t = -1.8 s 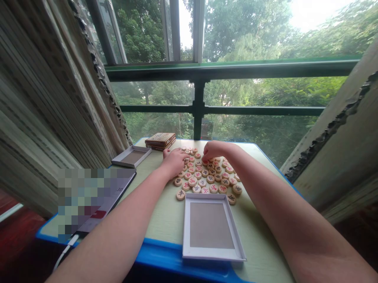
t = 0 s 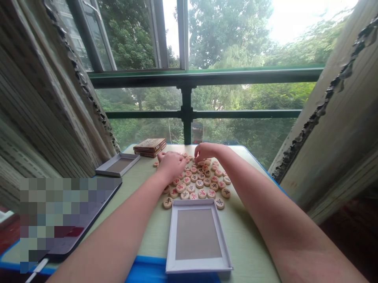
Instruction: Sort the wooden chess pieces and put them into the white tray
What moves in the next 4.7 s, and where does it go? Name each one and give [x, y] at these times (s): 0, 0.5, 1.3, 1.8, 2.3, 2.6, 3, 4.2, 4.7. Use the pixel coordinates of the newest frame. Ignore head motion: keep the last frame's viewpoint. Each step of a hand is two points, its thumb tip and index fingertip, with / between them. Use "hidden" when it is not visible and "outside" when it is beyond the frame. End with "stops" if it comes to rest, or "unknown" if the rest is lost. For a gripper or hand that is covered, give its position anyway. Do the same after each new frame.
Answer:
round wooden chess piece with red character: hidden hidden hidden hidden hidden hidden [195, 160] [179, 220] [178, 210]
left hand: [184, 159]/[184, 166] [195, 165]/[195, 172] [186, 158]/[187, 165] [172, 154]/[175, 160] [176, 157]/[178, 162] [179, 162]/[180, 165] [172, 161]/[179, 160] [187, 160]/[192, 163] [165, 174]/[169, 181]
right hand: [195, 162]/[195, 159] [194, 161]/[196, 160] [199, 168]/[204, 163] [203, 160]/[207, 159] [203, 158]/[204, 155] [205, 163]/[207, 158] [196, 161]/[196, 160] [191, 207]/[184, 209] [183, 210]/[182, 208]

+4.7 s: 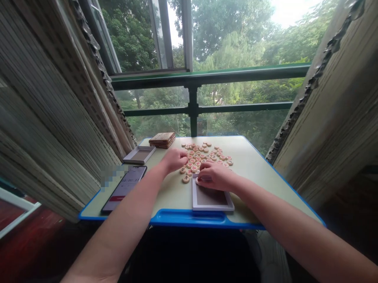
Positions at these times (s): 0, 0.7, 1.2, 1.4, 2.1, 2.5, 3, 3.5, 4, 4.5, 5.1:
left hand: [184, 159]/[186, 164] [190, 168]/[194, 168] [193, 164]/[192, 170] [189, 155]/[191, 155] [193, 153]/[194, 155] [192, 154]/[196, 153] [192, 155]/[194, 155] [194, 155]/[195, 158] [195, 156]/[196, 159] [194, 155]/[197, 153] [194, 154]/[193, 158]
right hand: [200, 182]/[199, 182] [198, 180]/[197, 179] [200, 180]/[197, 175] [206, 175]/[199, 168] [206, 175]/[201, 176] [208, 171]/[201, 173] [207, 173]/[201, 176] stops

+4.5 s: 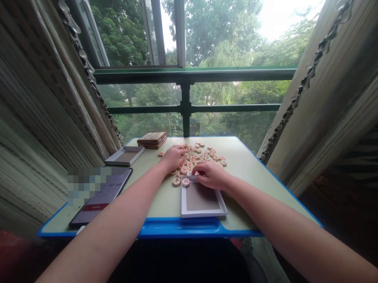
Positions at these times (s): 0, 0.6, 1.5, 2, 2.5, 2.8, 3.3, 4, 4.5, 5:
round wooden chess piece with red character: hidden hidden hidden [191, 155] [196, 156] [196, 155] [197, 165] [188, 194] [185, 193] [186, 191]
left hand: [186, 155]/[189, 153] [186, 154]/[185, 158] [184, 156]/[187, 159] [190, 157]/[194, 150] [195, 159]/[200, 151] [198, 160]/[199, 149] [189, 159]/[193, 155] [183, 176]/[185, 178] [184, 177]/[183, 178] [185, 172]/[183, 175]
right hand: [199, 175]/[193, 177] [199, 176]/[193, 177] [198, 176]/[193, 178] [198, 156]/[198, 157] [198, 158]/[197, 155] [199, 157]/[198, 153] [198, 164]/[196, 160] [193, 195]/[190, 193] [187, 196]/[185, 193] [198, 166]/[196, 167]

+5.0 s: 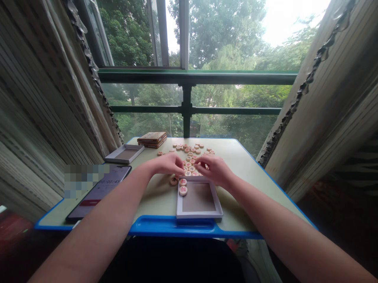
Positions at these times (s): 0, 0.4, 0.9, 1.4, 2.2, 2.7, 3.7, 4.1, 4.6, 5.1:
left hand: [183, 172]/[181, 175] [184, 161]/[182, 162] [178, 156]/[179, 158] [174, 152]/[172, 150] [172, 151]/[167, 151] [170, 147]/[169, 153] [173, 151]/[172, 155] [172, 151]/[172, 154] [175, 150]/[176, 152] [191, 156]/[191, 152]
right hand: [196, 166]/[194, 168] [203, 155]/[201, 156] [192, 152]/[193, 150] [195, 154]/[194, 150] [192, 155]/[194, 155] [195, 153]/[194, 150] [186, 150]/[183, 149] [193, 152]/[189, 150] [192, 148]/[193, 146] [192, 153]/[193, 148]

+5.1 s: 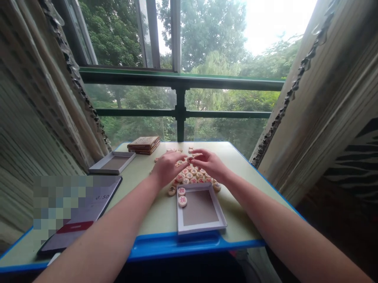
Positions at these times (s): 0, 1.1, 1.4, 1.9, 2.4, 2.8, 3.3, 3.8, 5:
left hand: [188, 162]/[188, 157] [187, 164]/[189, 159] [188, 165]/[190, 161] [185, 165]/[188, 160] [188, 172]/[186, 170] [182, 166]/[182, 167] [178, 161]/[178, 165] [177, 160]/[176, 164] [170, 154]/[170, 158]
right hand: [190, 159]/[190, 153] [191, 163]/[191, 162] [192, 163]/[189, 154] [192, 164]/[189, 160] [192, 165]/[192, 164] [195, 162]/[193, 162] [196, 163]/[193, 162] [198, 161]/[196, 160] [193, 152]/[191, 150]

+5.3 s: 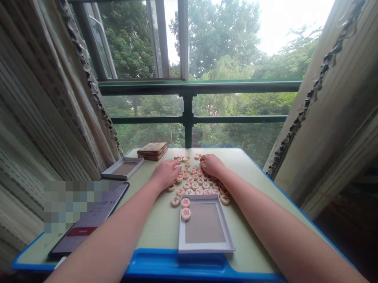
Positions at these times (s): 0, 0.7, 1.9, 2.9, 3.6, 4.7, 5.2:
left hand: [181, 167]/[180, 165] [177, 166]/[175, 170] [174, 163]/[171, 168] [180, 170]/[180, 171] [178, 167]/[176, 171] [158, 159]/[162, 163] [155, 166]/[156, 158]
right hand: [201, 162]/[199, 161] [197, 166]/[195, 163] [205, 168]/[201, 165] [201, 168]/[199, 164] [192, 171]/[193, 165] [187, 173]/[193, 174] [192, 170]/[191, 171]

